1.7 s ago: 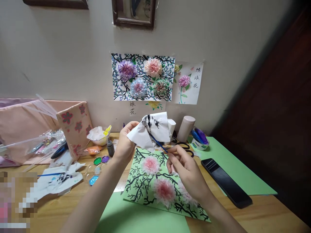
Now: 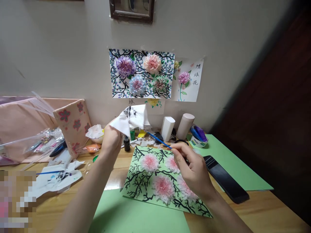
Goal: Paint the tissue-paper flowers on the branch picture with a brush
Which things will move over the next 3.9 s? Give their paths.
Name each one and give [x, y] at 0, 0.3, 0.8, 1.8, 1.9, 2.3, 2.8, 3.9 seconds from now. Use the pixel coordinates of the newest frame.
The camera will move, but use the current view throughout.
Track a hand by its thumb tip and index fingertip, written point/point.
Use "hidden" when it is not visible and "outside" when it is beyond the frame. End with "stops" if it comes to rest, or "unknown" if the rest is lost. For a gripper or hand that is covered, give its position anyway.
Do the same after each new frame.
blue paintbrush: [161, 142] [162, 137] [167, 144] [162, 146] [162, 145] [163, 136] [162, 149] [182, 131]
paint-stained white tissue: [130, 119] [138, 126] [149, 128] [135, 125] [137, 125] [146, 127] [148, 130] [170, 142]
left hand: [131, 121]/[128, 114] [144, 127]/[139, 117] [148, 129]/[147, 132] [141, 128]/[139, 123] unknown
right hand: [173, 151]/[169, 153] [174, 150]/[170, 151] [171, 150]/[169, 154] [169, 151]/[169, 157] [171, 152]/[170, 158] [171, 147]/[170, 152] [166, 157]/[164, 159] [172, 149]/[168, 147]

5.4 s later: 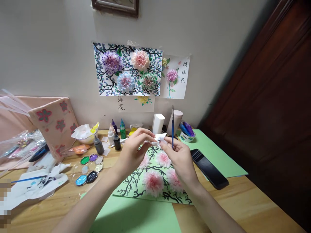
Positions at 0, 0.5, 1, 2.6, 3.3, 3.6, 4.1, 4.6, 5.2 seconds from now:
blue paintbrush: [173, 131] [164, 137] [167, 134] [168, 200] [169, 158] [195, 160] [195, 164] [184, 174] [192, 173]
paint-stained white tissue: [159, 139] [153, 140] [151, 147] hidden hidden hidden hidden hidden hidden
green branch picture with pink tissue flowers: [153, 173] [153, 173] [153, 173] [153, 173] [153, 173] [153, 173] [156, 179] [142, 197] [138, 197]
left hand: [152, 141]/[157, 144] [153, 142]/[151, 132] [160, 147]/[156, 148] unknown
right hand: [159, 140]/[158, 140] [154, 145]/[151, 146] [154, 145]/[154, 148] [159, 213]/[148, 181] [179, 158]/[163, 157] [209, 161]/[206, 163] [207, 164]/[205, 165] [195, 172]/[194, 174] [201, 167]/[200, 174]

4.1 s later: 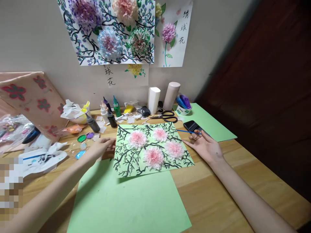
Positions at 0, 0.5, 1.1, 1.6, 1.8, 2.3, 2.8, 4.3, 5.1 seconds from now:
blue paintbrush: [189, 132] [178, 142] [185, 139] [71, 137] [62, 141] [75, 147] [78, 146] [78, 153] [151, 109]
green branch picture with pink tissue flowers: [152, 148] [140, 163] stops
left hand: [119, 141]/[118, 143] [100, 158]/[101, 163] [68, 171]/[78, 171] [81, 187]/[93, 172] [78, 183]/[90, 170] [73, 177]/[82, 173] [66, 184]/[65, 189] [68, 185]/[62, 193] [68, 180]/[64, 192]
right hand: [200, 131]/[198, 132] [188, 138]/[188, 140] [195, 133]/[193, 139] [69, 131]/[68, 143] [56, 138]/[65, 144] [73, 146]/[75, 148] [77, 146]/[78, 149] [79, 150]/[78, 152] [155, 102]/[150, 107]

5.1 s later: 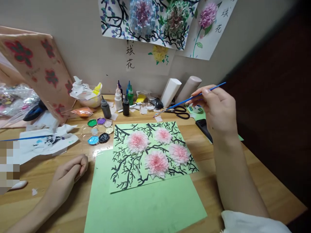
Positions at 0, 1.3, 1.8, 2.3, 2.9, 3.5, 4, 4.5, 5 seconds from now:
blue paintbrush: [192, 98] [162, 117] [190, 134] [206, 136] [194, 143] [187, 143] [100, 131] [105, 129] [182, 123]
green branch picture with pink tissue flowers: [153, 153] [153, 153] [153, 153] [153, 151] [152, 144] stops
left hand: [83, 165]/[79, 177] [93, 170]/[106, 167] [99, 173]/[112, 163] [149, 187]/[155, 182] [153, 177]/[155, 180] [151, 188]/[147, 199] [151, 194]/[149, 196] [152, 196]/[150, 198] [146, 190]/[146, 196]
right hand: [201, 90]/[192, 96] [161, 116]/[157, 119] [199, 130]/[193, 130] [215, 132]/[210, 133] [199, 140]/[197, 141] [194, 142]/[192, 141] [102, 129]/[105, 130] [105, 129]/[108, 129] [186, 120]/[186, 121]

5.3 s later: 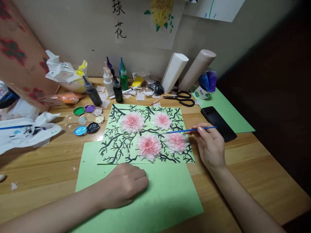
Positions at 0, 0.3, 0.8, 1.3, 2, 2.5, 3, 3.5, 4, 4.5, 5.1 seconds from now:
blue paintbrush: [190, 130] [190, 133] [185, 133] [186, 132] [189, 130] [187, 134] [186, 133] [190, 133] stops
right hand: [197, 128]/[195, 128] [196, 130]/[192, 130] [191, 131]/[188, 131] [191, 130]/[188, 130] [195, 129]/[192, 129] [193, 131]/[189, 131] [191, 132]/[187, 131] [197, 130]/[193, 130] [194, 133]/[190, 133] [197, 133]/[192, 132] [197, 133]/[193, 133]

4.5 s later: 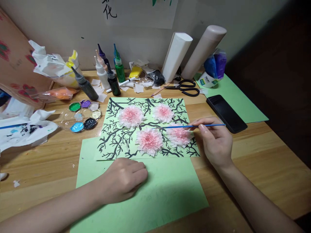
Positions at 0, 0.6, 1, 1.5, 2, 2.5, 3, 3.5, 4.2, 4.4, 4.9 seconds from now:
blue paintbrush: [193, 126] [194, 126] [193, 128] [192, 127] [193, 126] [195, 125] [191, 126] [194, 125] [65, 130] [62, 129] [79, 118]
left hand: [137, 172]/[136, 186] [137, 172]/[136, 186] [137, 171]/[136, 186] [137, 171]/[137, 186] [137, 171]/[136, 186] [136, 172]/[136, 186] [137, 171]/[136, 185] [137, 172]/[136, 186] [142, 182]/[139, 185] [142, 184]/[140, 185] [140, 184]/[137, 187]
right hand: [201, 125]/[195, 124] [201, 125]/[196, 125] [200, 126]/[196, 126] [197, 125]/[192, 125] [198, 124]/[193, 123] [202, 124]/[197, 123] [196, 124]/[191, 124] [202, 124]/[197, 124] [74, 130]/[64, 132] [67, 129]/[62, 131] [89, 118]/[80, 118]

